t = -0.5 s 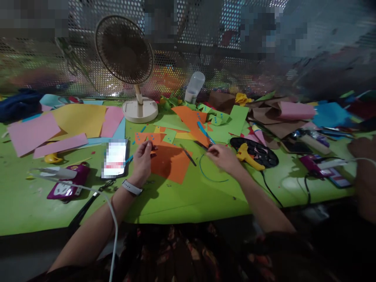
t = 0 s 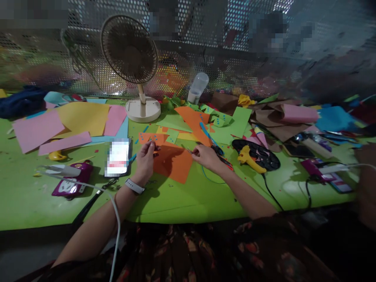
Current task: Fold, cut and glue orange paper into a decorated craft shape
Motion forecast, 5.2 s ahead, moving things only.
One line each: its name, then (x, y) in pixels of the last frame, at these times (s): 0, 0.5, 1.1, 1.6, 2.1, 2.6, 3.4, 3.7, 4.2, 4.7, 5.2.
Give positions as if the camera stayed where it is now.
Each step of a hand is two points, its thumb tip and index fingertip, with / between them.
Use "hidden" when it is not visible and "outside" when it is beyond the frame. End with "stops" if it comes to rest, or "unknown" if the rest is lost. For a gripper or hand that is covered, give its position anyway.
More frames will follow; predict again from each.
metal tweezers: (189, 151) (194, 149) (187, 135) (181, 130) (179, 132) stops
right hand: (193, 155)/(194, 155) (193, 155)/(193, 149) (193, 140)/(188, 136) (180, 130)/(179, 133) (175, 135)/(174, 137) stops

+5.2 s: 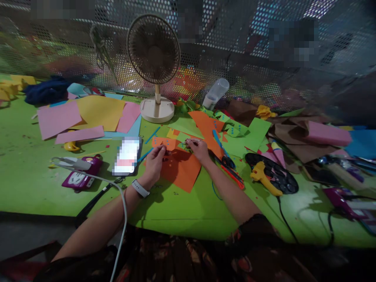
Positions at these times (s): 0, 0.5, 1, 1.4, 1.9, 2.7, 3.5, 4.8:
metal tweezers: (194, 142) (194, 141) (200, 137) (187, 144) stops
right hand: (187, 140)/(185, 142) (188, 139)/(187, 139) (196, 134)/(195, 134) (182, 142)/(182, 141) stops

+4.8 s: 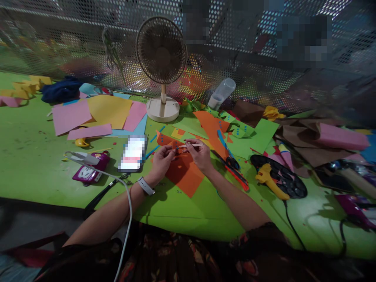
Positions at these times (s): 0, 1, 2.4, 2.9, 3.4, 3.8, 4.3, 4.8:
metal tweezers: (189, 145) (189, 145) (191, 144) (190, 145) (190, 145) (190, 145) (199, 137) (193, 143)
right hand: (186, 143)/(186, 141) (187, 143)/(186, 141) (188, 142)/(187, 140) (188, 141)/(188, 141) (188, 141)/(187, 140) (188, 142)/(187, 139) (199, 139)/(192, 140) (183, 146)/(184, 147)

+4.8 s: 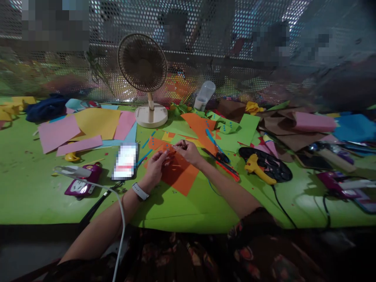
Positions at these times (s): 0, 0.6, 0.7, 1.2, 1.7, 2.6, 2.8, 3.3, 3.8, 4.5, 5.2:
orange paper cutout with blue dots: (162, 146) (162, 146) (161, 148) (159, 149) (171, 152) (224, 127) (215, 130) stops
metal tweezers: (183, 144) (185, 144) (184, 145) (178, 148) (193, 152) (241, 131) (225, 135) (196, 154) (194, 159) (212, 146) (211, 150)
left hand: (168, 152)/(166, 153) (168, 151)/(168, 152) (167, 150)/(168, 152) (165, 149)/(164, 155) (172, 155)/(175, 159) (168, 151)/(170, 162) (170, 152)/(171, 164) (180, 162)/(177, 154) (186, 187)/(182, 158) (191, 192)/(187, 165) (187, 179)/(185, 163)
right hand: (172, 147)/(175, 149) (173, 147)/(176, 150) (173, 149)/(176, 150) (169, 152)/(173, 154) (181, 155)/(185, 155) (234, 130)/(237, 131) (217, 137)/(218, 135) (186, 164)/(192, 156) (187, 166)/(192, 164) (206, 150)/(203, 145) (197, 198)/(190, 169)

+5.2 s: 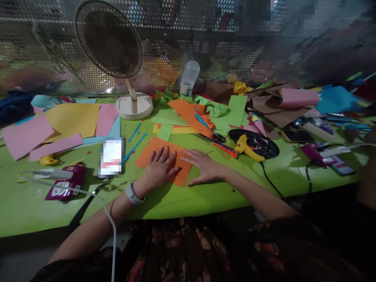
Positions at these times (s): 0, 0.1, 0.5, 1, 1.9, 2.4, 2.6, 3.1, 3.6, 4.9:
square orange paper sheet: (166, 161) (166, 161) (163, 157) (170, 146) (165, 157) stops
left hand: (178, 168)/(175, 152) (174, 165)/(174, 152) (171, 166)/(172, 153) (157, 150)/(161, 145) (166, 179)/(171, 175) (164, 163)/(159, 168) (162, 160)/(157, 167) (162, 158)/(157, 164) stops
right hand: (190, 185)/(181, 158) (185, 187)/(179, 158) (179, 172)/(176, 157) (194, 147)/(190, 136) (190, 170)/(186, 170) (186, 158)/(184, 152) (180, 178)/(174, 160) (177, 185)/(172, 161) stops

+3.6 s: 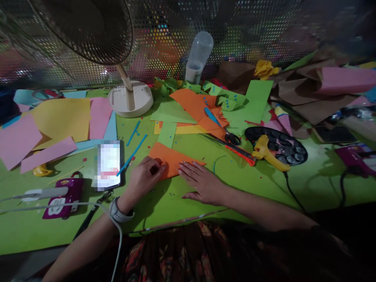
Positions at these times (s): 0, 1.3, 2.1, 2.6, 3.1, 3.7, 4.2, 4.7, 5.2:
square orange paper sheet: (169, 161) (169, 161) (170, 161) (167, 160) (166, 162) (163, 165) (164, 167) (165, 166) (172, 153)
left hand: (165, 166)/(159, 172) (164, 166)/(159, 170) (164, 165)/(159, 171) (165, 172)/(177, 165) (171, 187)/(181, 172) (171, 210)/(179, 176) (156, 222)/(161, 185) (153, 220)/(159, 185) (154, 183)/(116, 147)
right hand: (183, 198)/(177, 170) (184, 198)/(178, 171) (183, 197)/(178, 171) (183, 196)/(178, 171) (184, 195)/(179, 171) (183, 196)/(177, 171) (201, 185)/(198, 162) (177, 159)/(178, 143) (188, 156)/(188, 148)

